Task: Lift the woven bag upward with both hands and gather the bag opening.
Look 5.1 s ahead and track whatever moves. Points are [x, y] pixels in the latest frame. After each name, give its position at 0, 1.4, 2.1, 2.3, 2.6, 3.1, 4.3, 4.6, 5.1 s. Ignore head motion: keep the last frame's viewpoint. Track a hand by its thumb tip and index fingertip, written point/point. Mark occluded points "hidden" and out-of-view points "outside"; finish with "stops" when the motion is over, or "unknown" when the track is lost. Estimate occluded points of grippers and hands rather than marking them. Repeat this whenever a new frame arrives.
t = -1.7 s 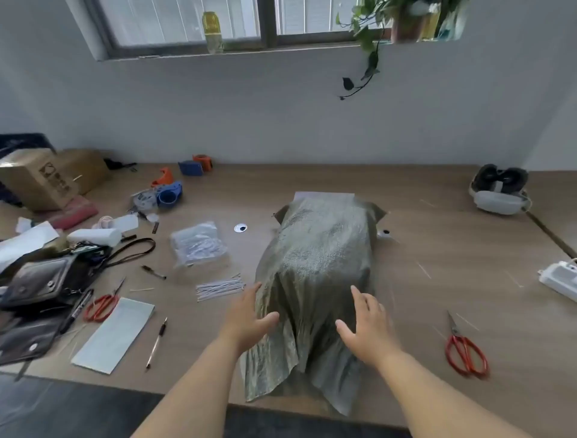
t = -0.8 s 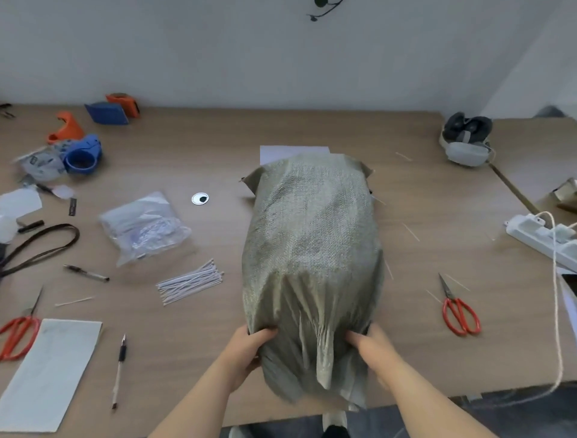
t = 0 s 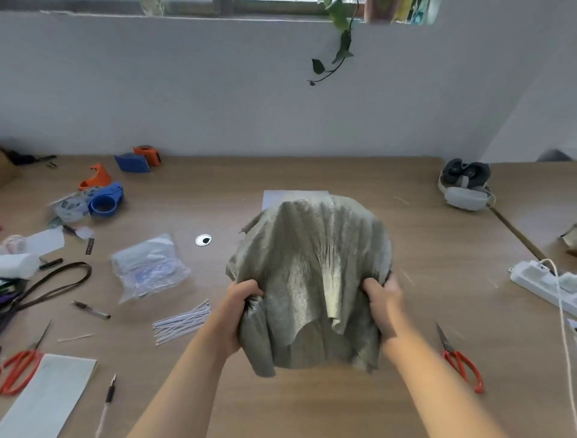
gray-green woven bag: [311, 275] [295, 244] [297, 237] [297, 234] [297, 233] [298, 227] [314, 240] [315, 242] [308, 248]
left hand: [265, 294]/[272, 290] [187, 162]/[190, 167] [246, 163]/[253, 162] [251, 148]/[263, 148] [260, 150]/[264, 143] [263, 126]/[273, 124] [323, 127]/[324, 130] [345, 183]/[341, 159] [324, 157]/[331, 154]
right hand: [363, 282]/[366, 272] [360, 172]/[359, 166] [350, 147]/[351, 141] [351, 137]/[342, 140] [336, 157]/[343, 149] [333, 123]/[329, 129] [309, 129]/[300, 129] [300, 122]/[294, 123] [287, 207]/[296, 147]

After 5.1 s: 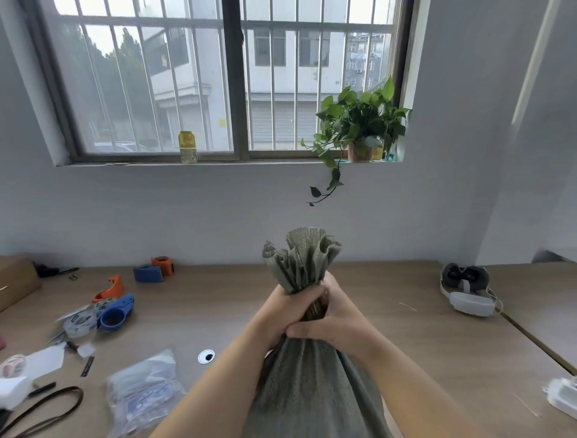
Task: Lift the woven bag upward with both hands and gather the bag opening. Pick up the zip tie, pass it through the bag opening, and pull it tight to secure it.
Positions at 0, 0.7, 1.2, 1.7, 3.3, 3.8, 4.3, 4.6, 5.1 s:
gray-green woven bag: [314, 375] [299, 372] [307, 373] [329, 373] hidden hidden [301, 354] [311, 366] [312, 357]
white zip tie: hidden hidden hidden hidden hidden hidden [204, 410] [232, 335] [298, 304]
left hand: [323, 287]/[328, 284] [326, 291]/[330, 282] [313, 319]/[307, 296] [321, 309]/[307, 302] unknown
right hand: [292, 336]/[299, 281] [293, 307]/[292, 286] [310, 302]/[296, 297] [314, 293]/[321, 294] unknown

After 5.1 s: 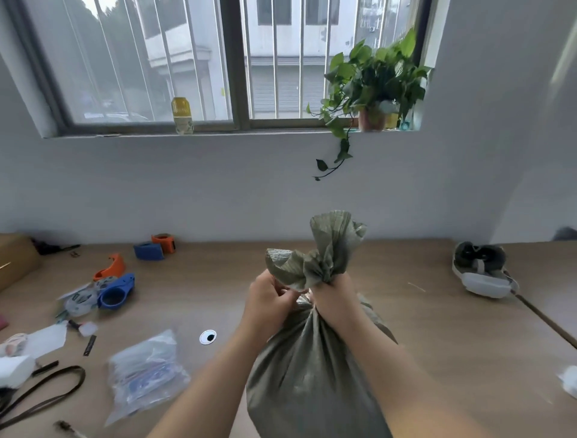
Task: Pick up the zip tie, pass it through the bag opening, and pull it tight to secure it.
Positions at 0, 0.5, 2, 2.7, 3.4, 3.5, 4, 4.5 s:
gray-green woven bag: [316, 357] [315, 355] [330, 365] [336, 368] [325, 370] [323, 370] [328, 377] [327, 375]
white zip tie: [301, 294] [303, 295] [329, 286] [341, 291] [317, 298] [319, 297] [319, 304] [328, 297]
left hand: [304, 286]/[297, 287] [303, 281]/[303, 270] [322, 272]/[327, 274] [317, 265]/[316, 280] [315, 274]/[319, 291] [316, 278]/[321, 297] [321, 280]/[325, 289] [319, 280]/[319, 288]
right hand: [308, 279]/[307, 290] [309, 279]/[304, 278] [338, 299]/[318, 280] [357, 295]/[348, 293] [320, 298]/[334, 300] [324, 297]/[335, 301] [316, 315]/[338, 308] [328, 299]/[336, 304]

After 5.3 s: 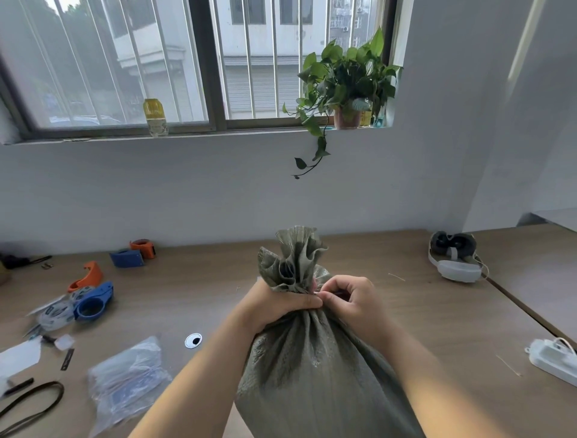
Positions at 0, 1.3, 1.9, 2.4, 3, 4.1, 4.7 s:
white zip tie: [316, 293] [309, 309] [303, 298] [317, 283] hidden [314, 301] [314, 299]
left hand: [317, 303]/[313, 289] [325, 294]/[330, 292] [320, 279]/[320, 284] [317, 277]/[321, 268] [311, 278]/[305, 281] [316, 277]/[314, 276] [317, 275]/[315, 275]
right hand: [318, 296]/[319, 300] [321, 280]/[312, 281] [318, 277]/[310, 279] [320, 283]/[319, 281] [279, 320]/[290, 318] [317, 299]/[323, 294] [312, 303]/[317, 298]

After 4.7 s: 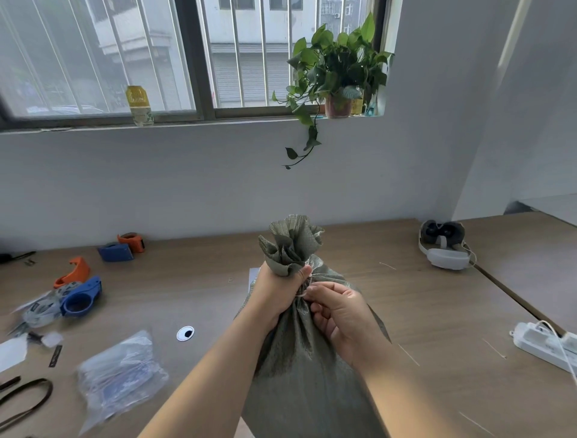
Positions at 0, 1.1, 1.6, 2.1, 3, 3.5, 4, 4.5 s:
white zip tie: [305, 289] [312, 280] [314, 281] [322, 275] [303, 275] [302, 283] [312, 284] [327, 275]
left hand: [307, 265]/[305, 265] [310, 271]/[311, 269] [313, 271]/[309, 275] [322, 288]/[311, 280] [296, 287]/[295, 285] [304, 288]/[303, 279] [309, 286]/[306, 282] [312, 283]/[311, 283]
right hand: [303, 293]/[308, 288] [313, 276]/[308, 274] [326, 274]/[321, 277] [337, 263]/[334, 266] [320, 268]/[309, 263] [310, 288]/[321, 293] [320, 283]/[341, 290] [422, 350]/[418, 353]

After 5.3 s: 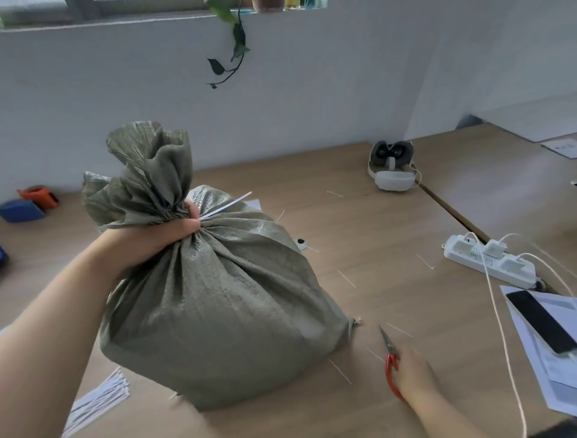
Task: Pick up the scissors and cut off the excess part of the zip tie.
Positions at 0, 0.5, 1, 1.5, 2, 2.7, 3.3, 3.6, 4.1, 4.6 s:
gray-green woven bag: [213, 301] [221, 297] [219, 301] [211, 301] [202, 307] [207, 311] [208, 309] [208, 306] [221, 299] [220, 296]
white zip tie: [217, 211] [221, 209] [219, 198] [214, 197] [210, 199] [217, 203] [205, 214] [200, 210] [197, 208] [194, 214]
red-handled scissors: [393, 363] [396, 364] [367, 291] [182, 280] [167, 265] [174, 273] [184, 268] [259, 268] [370, 305] [401, 366]
right hand: [396, 361]/[397, 362] [386, 359]/[397, 373] [350, 288]/[361, 290] [205, 238]/[238, 274] [188, 227]/[210, 264] [190, 228]/[209, 261] [196, 233]/[224, 254] [256, 260]/[282, 264] [365, 311]/[371, 310] [402, 369]/[400, 372]

